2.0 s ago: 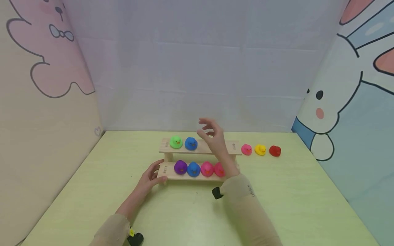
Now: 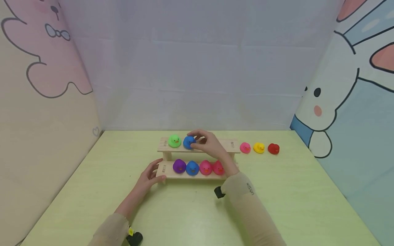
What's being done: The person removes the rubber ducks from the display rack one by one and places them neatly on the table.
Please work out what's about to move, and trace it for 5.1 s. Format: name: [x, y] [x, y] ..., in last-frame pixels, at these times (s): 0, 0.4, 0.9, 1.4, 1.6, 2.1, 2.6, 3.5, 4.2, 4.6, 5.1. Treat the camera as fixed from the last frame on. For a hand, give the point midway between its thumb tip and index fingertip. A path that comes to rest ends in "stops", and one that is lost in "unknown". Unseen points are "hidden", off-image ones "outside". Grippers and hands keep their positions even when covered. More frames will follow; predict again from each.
blue rubber duck: [189, 143] [190, 141] [213, 138] [243, 146] [248, 148] [249, 155] [248, 162] stops
right hand: [189, 140] [189, 139] [215, 136] [244, 144] [249, 146] [249, 153] [250, 159] [250, 161] [250, 154] [250, 144] [243, 136]

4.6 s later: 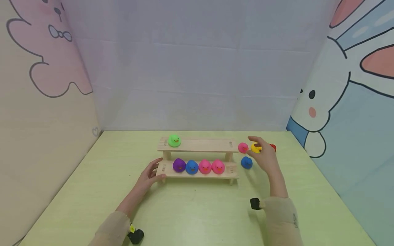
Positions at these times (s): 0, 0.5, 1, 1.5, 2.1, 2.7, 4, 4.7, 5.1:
right hand: [248, 144] [241, 136] [222, 133] [207, 129] [189, 126] [177, 131] [174, 140] stops

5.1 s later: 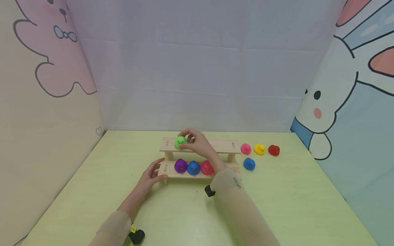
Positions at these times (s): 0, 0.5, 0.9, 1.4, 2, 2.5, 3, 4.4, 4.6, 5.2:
green rubber duck: [180, 143] [180, 143] [184, 144] [207, 141] [232, 138] [253, 142] [263, 150] [264, 164] stops
right hand: [178, 142] [178, 141] [182, 142] [205, 141] [232, 138] [253, 142] [264, 150] [265, 164] [265, 164] unknown

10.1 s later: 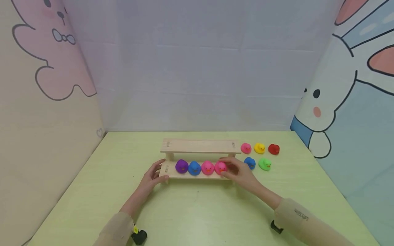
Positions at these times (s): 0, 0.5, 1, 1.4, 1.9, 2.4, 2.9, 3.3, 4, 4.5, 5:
pink rubber duck: [220, 168] [221, 168] [221, 169] [222, 169] [224, 168] [230, 168] [247, 157] [260, 150] [274, 147] [280, 149] [280, 159]
right hand: [219, 167] [219, 167] [219, 168] [220, 167] [222, 167] [228, 167] [246, 156] [259, 149] [272, 147] [278, 148] [278, 158]

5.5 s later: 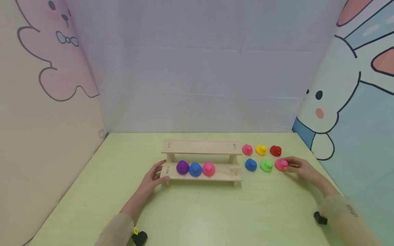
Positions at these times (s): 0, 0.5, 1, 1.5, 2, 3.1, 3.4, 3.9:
right hand: [280, 163] [284, 165] [283, 164] [283, 155] [271, 134] [220, 154] [215, 161] [207, 168]

